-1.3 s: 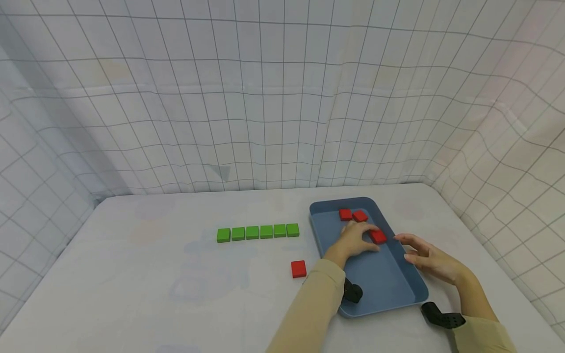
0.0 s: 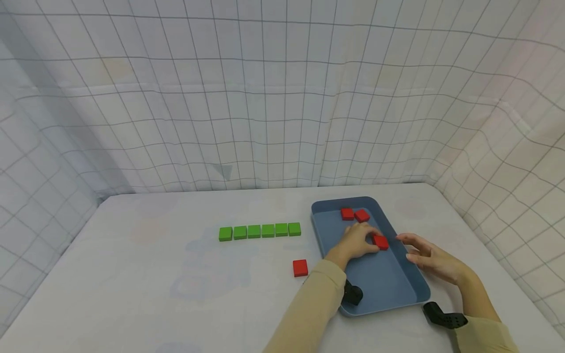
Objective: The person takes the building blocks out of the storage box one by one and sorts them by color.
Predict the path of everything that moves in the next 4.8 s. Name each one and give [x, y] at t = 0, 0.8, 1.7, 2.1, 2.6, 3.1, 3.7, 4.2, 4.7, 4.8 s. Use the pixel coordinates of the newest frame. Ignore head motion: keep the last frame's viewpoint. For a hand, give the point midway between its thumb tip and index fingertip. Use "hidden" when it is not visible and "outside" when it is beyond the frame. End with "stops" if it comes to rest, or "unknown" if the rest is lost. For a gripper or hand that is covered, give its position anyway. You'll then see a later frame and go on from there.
red square block: [380, 241] [385, 240] [357, 249] [336, 255] [300, 262] [282, 271] stops
left hand: [370, 242] [375, 241] [347, 251] [325, 256] [291, 263] [275, 271] [275, 272] [276, 269] [299, 241] [307, 236]

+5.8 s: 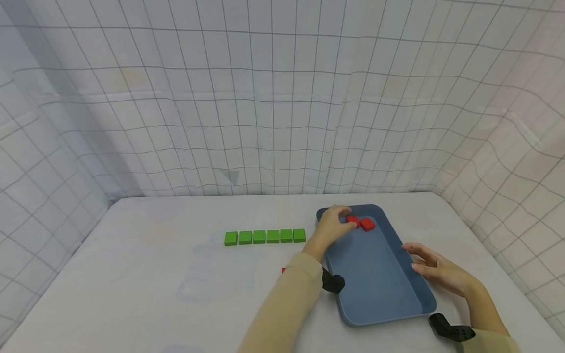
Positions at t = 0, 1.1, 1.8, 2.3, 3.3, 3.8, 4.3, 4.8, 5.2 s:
red square block: [352, 221] [353, 223] [356, 230] [361, 228] [356, 228] [332, 239] [298, 250] [278, 267] [274, 279]
left hand: [344, 216] [347, 224] [348, 231] [354, 228] [348, 229] [325, 240] [292, 251] [271, 267] [266, 279]

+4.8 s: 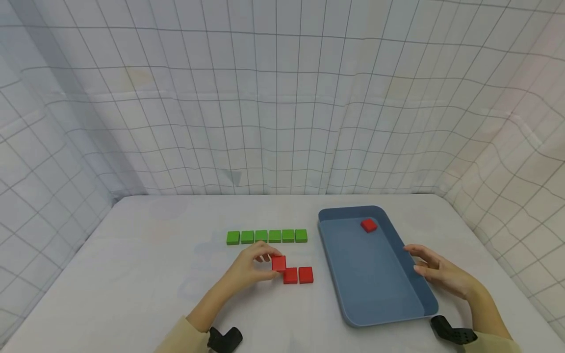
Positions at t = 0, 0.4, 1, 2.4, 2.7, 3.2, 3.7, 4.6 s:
red square block: [278, 264] [274, 276] [276, 279] stops
left hand: [272, 264] [267, 276] [268, 280] [309, 252] [329, 238] [351, 223] [365, 219] [370, 227]

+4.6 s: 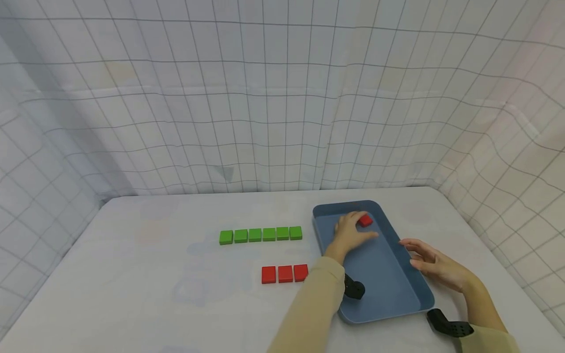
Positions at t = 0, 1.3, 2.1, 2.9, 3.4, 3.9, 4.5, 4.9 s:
red square block: [365, 221] [368, 228] [368, 229] [374, 222] [362, 231] [337, 245] [292, 260] [264, 265]
left hand: [363, 221] [362, 228] [360, 228] [366, 222] [354, 232] [328, 246] [284, 261] [257, 266]

